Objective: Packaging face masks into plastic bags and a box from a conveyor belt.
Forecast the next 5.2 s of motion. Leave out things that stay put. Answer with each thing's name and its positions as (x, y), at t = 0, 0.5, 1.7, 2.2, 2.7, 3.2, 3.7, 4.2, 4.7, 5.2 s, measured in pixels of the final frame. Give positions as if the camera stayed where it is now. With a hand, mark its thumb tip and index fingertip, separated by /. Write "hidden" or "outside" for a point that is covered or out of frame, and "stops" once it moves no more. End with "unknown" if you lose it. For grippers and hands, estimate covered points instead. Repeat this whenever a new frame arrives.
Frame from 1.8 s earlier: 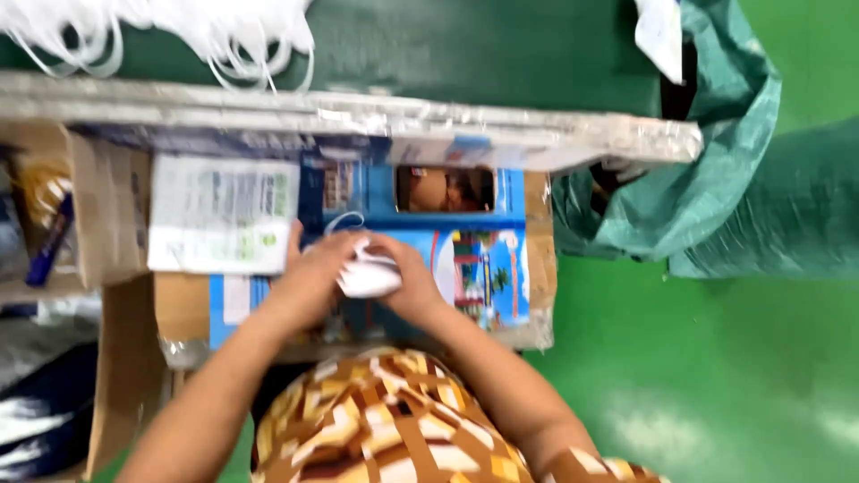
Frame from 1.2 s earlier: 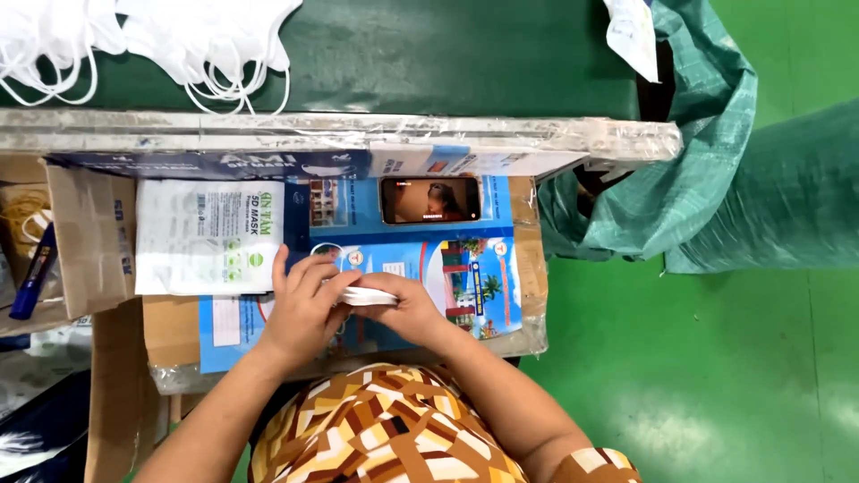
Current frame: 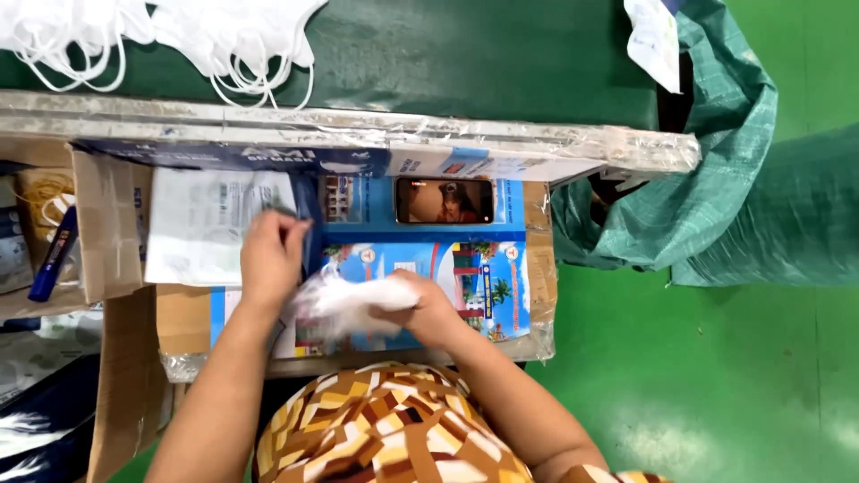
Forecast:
stack of white face masks: (356, 301) (378, 268) hidden hidden hidden hidden hidden hidden hidden hidden
stack of white face masks: (235, 30) (235, 30) (235, 30) (235, 30) (235, 30) (235, 30) (398, 24) (380, 252) (363, 287) (361, 276)
white and navy mask pouch: (231, 225) (269, 257) (360, 324) (360, 322) (401, 267) (421, 234) (614, 74) stops
left hand: (304, 225)/(290, 227) (354, 287)/(346, 280) (359, 308)/(354, 296) (351, 303)/(349, 293) (383, 239)/(382, 235) (375, 218)/(371, 183) (404, 50)/(393, 4) (357, 270)/(369, 237) (341, 295)/(357, 238) (339, 271)/(345, 223)
right hand: (373, 316)/(375, 296) (368, 298)/(363, 289) (372, 303)/(369, 295) (380, 305)/(389, 301) (439, 278)/(445, 281) (484, 261)/(478, 259) (412, 291)/(413, 280) (400, 264)/(400, 224) (376, 288)/(376, 267) (367, 311)/(392, 226)

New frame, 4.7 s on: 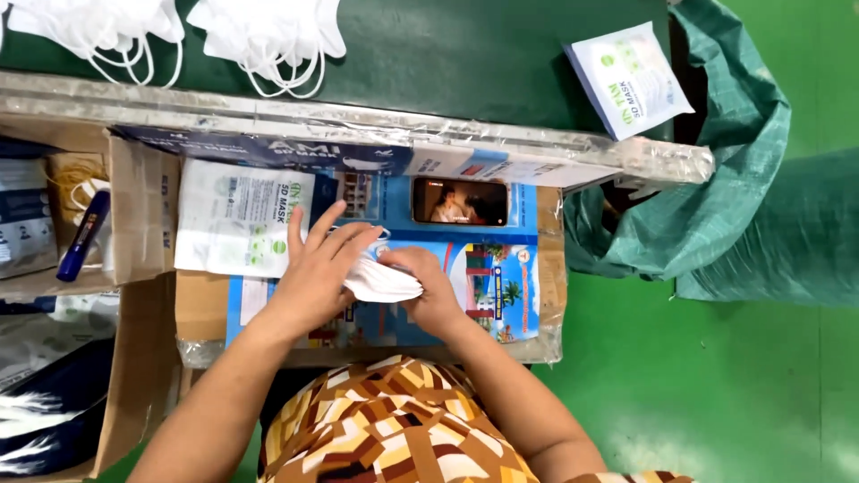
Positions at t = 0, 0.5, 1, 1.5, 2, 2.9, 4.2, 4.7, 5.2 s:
stack of white face masks: (381, 279) (381, 267) (391, 266) (387, 292) (450, 289) (396, 258) hidden hidden hidden
stack of white face masks: (268, 27) (268, 27) (268, 27) (268, 27) (268, 27) (268, 27) (268, 27) (268, 27) (402, 72)
white and navy mask pouch: (252, 219) (252, 219) (252, 219) (252, 219) (249, 219) (278, 239) (382, 312) (572, 120) (623, 68)
left hand: (355, 288)/(376, 232) (354, 265)/(363, 217) (370, 279)/(376, 225) (378, 304)/(376, 239) (318, 232)/(314, 216) (366, 271)/(355, 270) (367, 294)/(363, 283) (427, 85)/(396, 19) (398, 78)/(402, 38)
right hand: (389, 284)/(391, 263) (380, 305)/(408, 223) (379, 286)/(390, 261) (370, 310)/(376, 263) (459, 288)/(445, 261) (378, 290)/(374, 272) (395, 300)/(401, 296) (475, 257)/(468, 239) (449, 291)/(441, 276)

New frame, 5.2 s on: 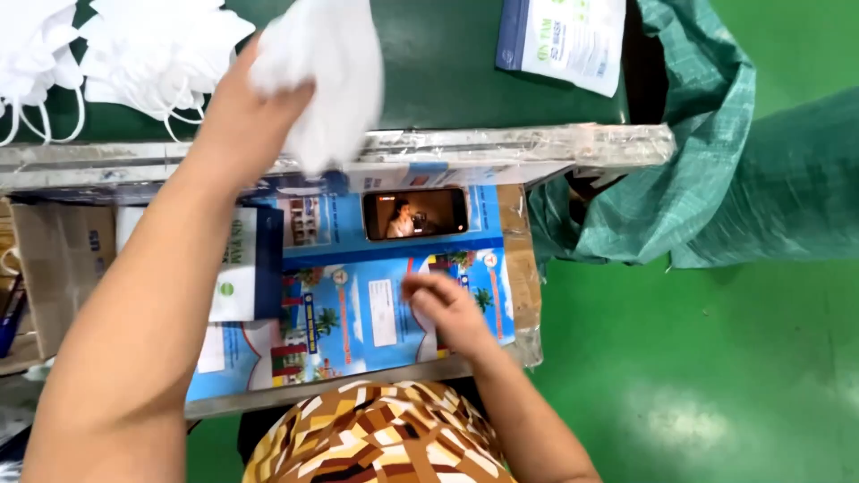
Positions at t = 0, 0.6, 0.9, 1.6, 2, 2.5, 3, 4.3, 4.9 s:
stack of white face masks: (322, 78) (335, 302) (337, 296) (345, 295) (346, 314) (413, 311) (311, 336) hidden hidden
white and navy mask pouch: (231, 263) (231, 263) (231, 263) (231, 263) (231, 263) (180, 258) (205, 248) (304, 350) (459, 164)
left hand: (309, 88)/(306, 43) (323, 328)/(324, 261) (320, 307)/(329, 280) (338, 324)/(340, 271) (338, 314)/(339, 267) (268, 264)/(256, 239) (280, 274)/(271, 273) (317, 315)/(318, 305) (286, 350)/(273, 295)
right hand: (416, 299)/(407, 283) (345, 335)/(373, 261) (351, 326)/(356, 269) (344, 320)/(373, 254) (340, 322)/(345, 299) (426, 299)/(415, 280) (338, 342)/(333, 289) (345, 324)/(342, 281) (478, 229)/(454, 226)

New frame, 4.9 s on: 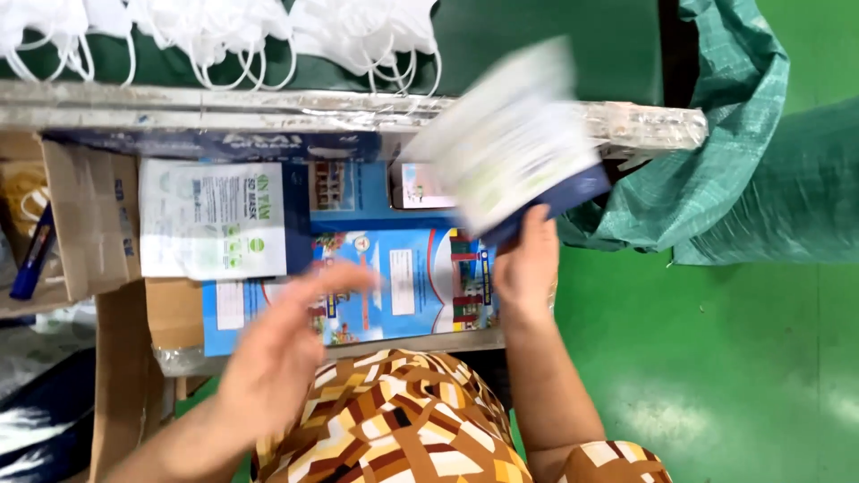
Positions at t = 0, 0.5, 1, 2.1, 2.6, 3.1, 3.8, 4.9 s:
stack of white face masks: (362, 30) (362, 30) (362, 30) (360, 222) (361, 288) (374, 298) (380, 298) (386, 270)
white and navy mask pouch: (224, 219) (224, 219) (224, 219) (224, 219) (224, 219) (224, 219) (224, 219) (328, 230)
right hand: (510, 215)/(484, 211) (401, 276)/(401, 266) (394, 279)/(394, 270) (421, 262)/(418, 224) (379, 301)/(379, 261) (372, 308)/(371, 272) (373, 301)/(372, 275) (365, 269)/(372, 257)

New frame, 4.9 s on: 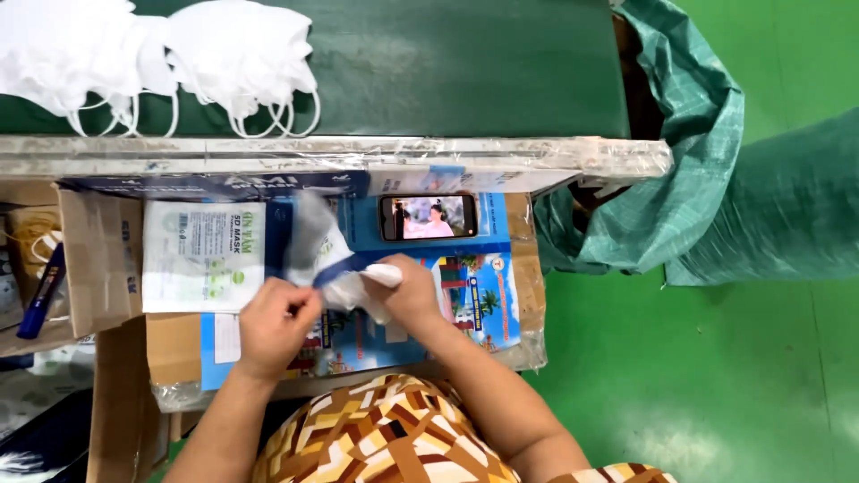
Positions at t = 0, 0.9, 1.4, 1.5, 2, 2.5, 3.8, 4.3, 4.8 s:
stack of white face masks: (239, 54) (239, 54) (239, 54) (239, 54) (239, 54) (353, 41) (349, 295) (350, 293) (401, 351)
white and navy mask pouch: (319, 248) (331, 317) (350, 333) (349, 332) (383, 285) (603, 37) stops
left hand: (326, 298)/(315, 297) (317, 271)/(314, 277) (354, 300)/(349, 291) (353, 301)/(352, 290) (347, 253)/(342, 233) (362, 74)/(358, 39) (325, 301)/(333, 276) (335, 313)/(344, 253) (275, 269)/(271, 244)
right hand: (356, 286)/(363, 275) (357, 330)/(353, 310) (371, 304)/(366, 290) (373, 304)/(366, 291) (434, 275)/(433, 274) (429, 274)/(418, 261) (363, 321)/(386, 254) (357, 315)/(355, 276) (424, 322)/(408, 318)

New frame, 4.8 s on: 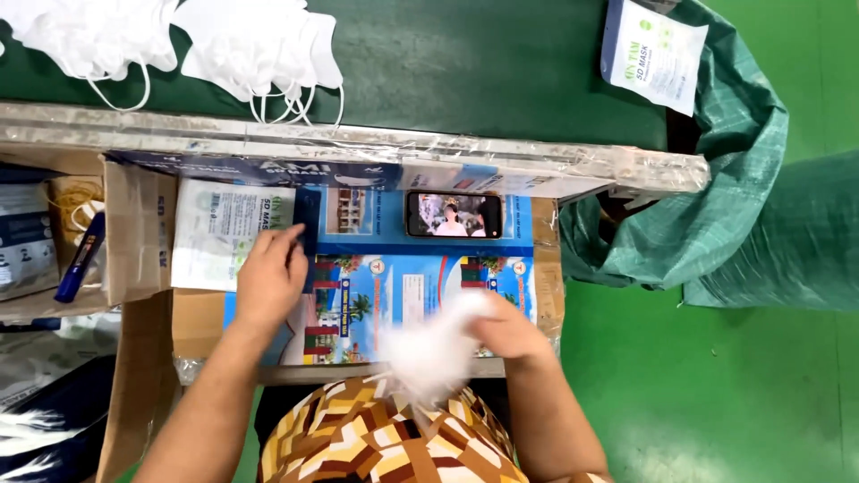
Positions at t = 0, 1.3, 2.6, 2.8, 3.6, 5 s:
stack of white face masks: (432, 346) (374, 287) hidden hidden hidden hidden
stack of white face masks: (258, 46) (258, 46) (258, 46) (258, 46) (374, 245) (373, 297)
white and navy mask pouch: (242, 236) (347, 326) (385, 307) (541, 158) (633, 68) (633, 68)
left hand: (307, 253)/(305, 229) (346, 276)/(342, 265) (362, 270)/(363, 256) (371, 153)/(353, 108) (336, 245)/(341, 228) (351, 302)/(364, 252)
right hand: (449, 321)/(432, 315) (365, 322)/(366, 305) (428, 288)/(429, 283) (504, 242)/(491, 229) (431, 273)/(426, 238) (368, 321)/(370, 271)

